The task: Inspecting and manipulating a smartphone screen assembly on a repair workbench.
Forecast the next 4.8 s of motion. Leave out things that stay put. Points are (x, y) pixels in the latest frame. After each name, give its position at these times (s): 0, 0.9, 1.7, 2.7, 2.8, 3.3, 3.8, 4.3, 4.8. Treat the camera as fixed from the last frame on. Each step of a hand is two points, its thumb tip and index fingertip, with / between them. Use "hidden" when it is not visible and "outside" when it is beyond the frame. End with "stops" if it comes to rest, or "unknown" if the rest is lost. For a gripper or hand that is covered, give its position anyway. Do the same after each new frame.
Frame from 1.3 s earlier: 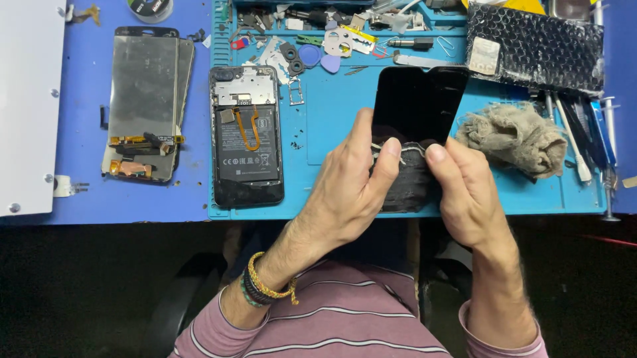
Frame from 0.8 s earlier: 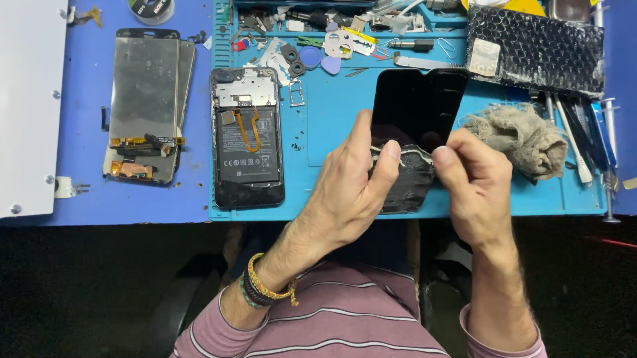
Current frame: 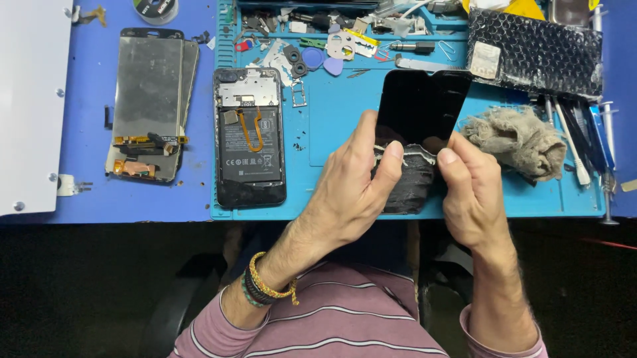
left hand: (398, 147)/(385, 143) (426, 153)/(406, 125) (417, 156)/(398, 143) (418, 147)/(409, 105) (413, 146)/(404, 100) (426, 148)/(417, 114) (403, 147)/(406, 105) (405, 151)/(399, 121) (417, 147)/(395, 116)
right hand: (446, 148)/(440, 173) (450, 151)/(422, 140) (446, 147)/(430, 163) (465, 128)/(443, 127) (442, 124)/(435, 122) (447, 128)/(453, 140) (449, 126)/(451, 140) (442, 124)/(447, 141) (448, 127)/(450, 140)

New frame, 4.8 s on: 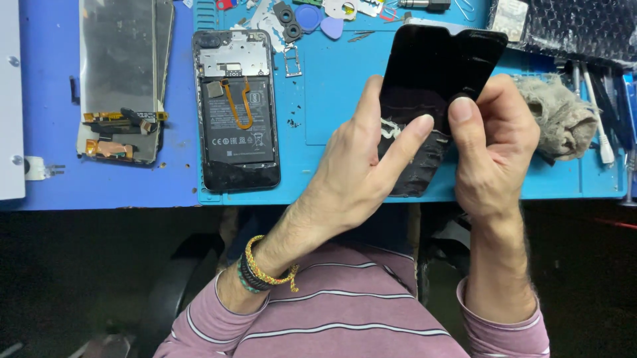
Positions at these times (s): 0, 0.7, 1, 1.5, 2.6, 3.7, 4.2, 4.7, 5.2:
black smartphone screen assembly: (428, 109) (429, 107) (428, 109) (441, 107) (428, 110) (431, 109) (433, 109) (435, 110) (426, 111)
left hand: (426, 126)/(400, 88) (427, 129)/(399, 95) (404, 129)/(393, 99) (418, 128)/(384, 70) (391, 129)/(394, 87) (397, 119)/(389, 119) (389, 121)/(389, 76) (413, 117)/(386, 119) (381, 130)/(383, 106)
right hand: (461, 101)/(462, 117) (463, 100)/(465, 114) (461, 98)/(463, 115) (474, 100)/(477, 123) (463, 102)/(467, 118) (463, 102)/(467, 120) (467, 101)/(472, 121) (467, 100)/(469, 116) (461, 99)/(462, 116)

